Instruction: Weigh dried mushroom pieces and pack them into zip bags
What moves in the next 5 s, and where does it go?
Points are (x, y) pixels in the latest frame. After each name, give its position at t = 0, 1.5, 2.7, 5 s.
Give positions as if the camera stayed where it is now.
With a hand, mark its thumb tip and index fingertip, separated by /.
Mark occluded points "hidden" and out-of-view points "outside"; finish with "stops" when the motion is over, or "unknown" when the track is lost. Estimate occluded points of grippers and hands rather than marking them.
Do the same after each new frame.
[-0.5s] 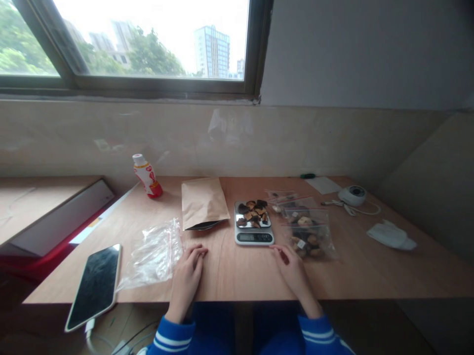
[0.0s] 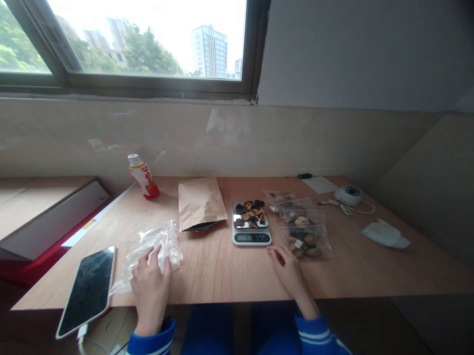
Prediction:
clear zip bag with red seal: (152, 248) (213, 240) (222, 244) (225, 245)
left hand: (167, 257)/(165, 249) (210, 240)/(210, 239) (208, 241)/(207, 234) (209, 238)/(207, 232)
right hand: (273, 251)/(267, 250) (252, 223)/(256, 209) (237, 221)/(237, 206) (258, 212)/(253, 208)

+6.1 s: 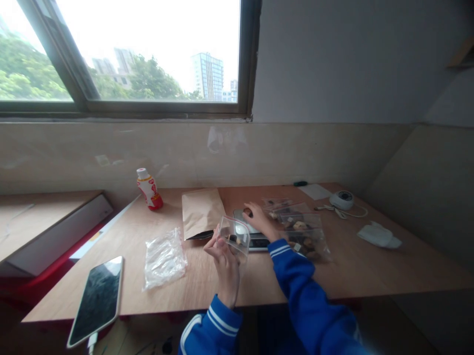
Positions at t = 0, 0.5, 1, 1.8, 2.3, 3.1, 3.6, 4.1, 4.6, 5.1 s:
clear zip bag with red seal: (234, 247) (235, 246) (236, 254) (253, 264) (253, 259) (259, 263) (259, 264) (260, 271) (260, 264) (258, 263)
dark dried mushroom piece: (248, 212) (252, 203) hidden hidden hidden hidden hidden hidden hidden hidden
left hand: (218, 240)/(218, 239) (219, 239)/(220, 239) (218, 245)/(219, 244) (223, 242)/(229, 250) (231, 245)/(236, 240) (229, 247)/(229, 247) (224, 247)/(222, 245) (222, 254)/(219, 253) (229, 254)/(228, 249) (230, 255)/(229, 253)
right hand: (244, 210)/(242, 205) (252, 196)/(245, 195) (243, 253)/(245, 229) (274, 241)/(259, 238) (275, 238)/(268, 238) (290, 237)/(285, 237) (297, 243)/(292, 241) (298, 246)/(294, 247) (288, 244)/(284, 239) (287, 244)/(284, 243)

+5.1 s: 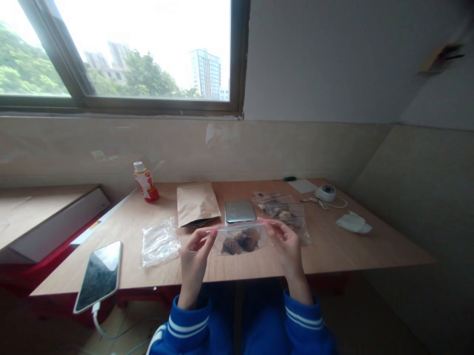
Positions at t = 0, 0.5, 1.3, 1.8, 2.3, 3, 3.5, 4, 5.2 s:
clear zip bag with red seal: (240, 240) (242, 236) (241, 241) (240, 246) stops
bunch of dried mushroom pieces: (240, 243) (242, 241) (242, 246) (242, 250) (239, 251) (241, 250) (239, 256) stops
left hand: (216, 232)/(216, 232) (221, 229)/(222, 229) (225, 233)/(226, 233) (230, 237)/(232, 234) (229, 235)/(232, 236) (231, 236)/(233, 235) (235, 241)/(237, 239) (235, 241)/(238, 239) (233, 237)/(234, 238)
right hand: (265, 223)/(264, 224) (265, 221)/(265, 223) (260, 226)/(258, 226) (263, 228)/(257, 220) (252, 234)/(251, 230) (253, 231)/(250, 231) (247, 239)/(243, 238) (243, 240)/(240, 240) (245, 235)/(244, 237)

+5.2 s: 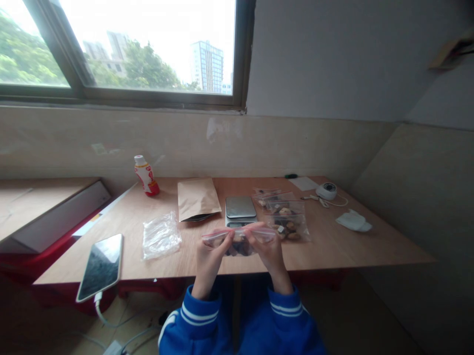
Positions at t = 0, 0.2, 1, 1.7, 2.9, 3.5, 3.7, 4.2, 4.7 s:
clear zip bag with red seal: (239, 243) (240, 243) (242, 243) (287, 217) stops
brown kraft paper pouch: (199, 199) (199, 199) (199, 199) (198, 197) (211, 209) (208, 208) (213, 211) (209, 208) (205, 206)
bunch of dried mushroom pieces: (240, 248) (240, 248) (240, 247) (289, 223) stops
left hand: (234, 232)/(235, 233) (234, 234)/(236, 234) (236, 230)/(237, 230) (201, 215)/(203, 210) (210, 216)/(215, 209) (213, 217)/(218, 211) (219, 225)/(224, 217) (209, 214)/(213, 211) (205, 195)/(210, 193)
right hand: (246, 230)/(245, 232) (245, 231)/(242, 232) (244, 227)/(240, 231) (295, 220)/(320, 210) (204, 220)/(202, 219) unknown

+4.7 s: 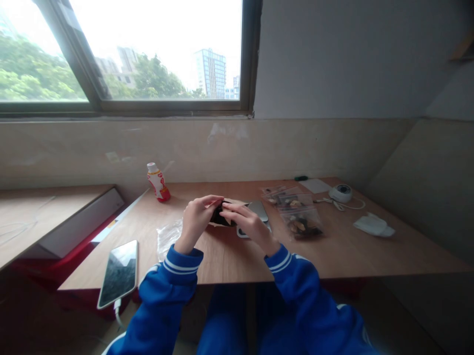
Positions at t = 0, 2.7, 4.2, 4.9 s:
left hand: (218, 201)/(222, 199) (217, 217)/(218, 213) (211, 199)/(211, 201) (211, 202)/(212, 203)
right hand: (232, 219)/(219, 214) (230, 228)/(219, 230) (239, 208)/(236, 204) (258, 200)/(251, 207)

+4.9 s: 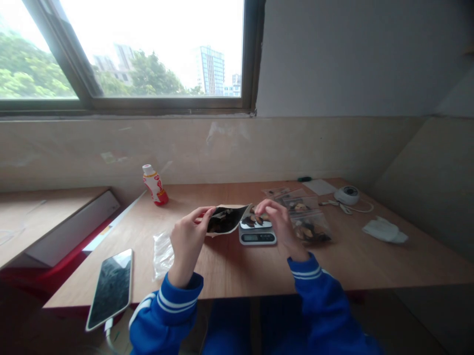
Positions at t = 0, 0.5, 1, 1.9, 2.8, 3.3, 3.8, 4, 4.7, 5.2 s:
brown kraft paper pouch: (222, 220) (222, 226) (220, 225) (210, 220) (211, 221) (218, 227) (225, 230) (222, 227) (217, 224) (210, 202)
left hand: (212, 210)/(213, 210) (224, 236)/(225, 231) (218, 235)/(218, 229) (202, 224)/(200, 220) (208, 230)/(207, 226) (219, 240)/(219, 234) (226, 246)/(225, 239) (217, 242)/(218, 236) (207, 228)/(207, 225) (191, 174)/(189, 173)

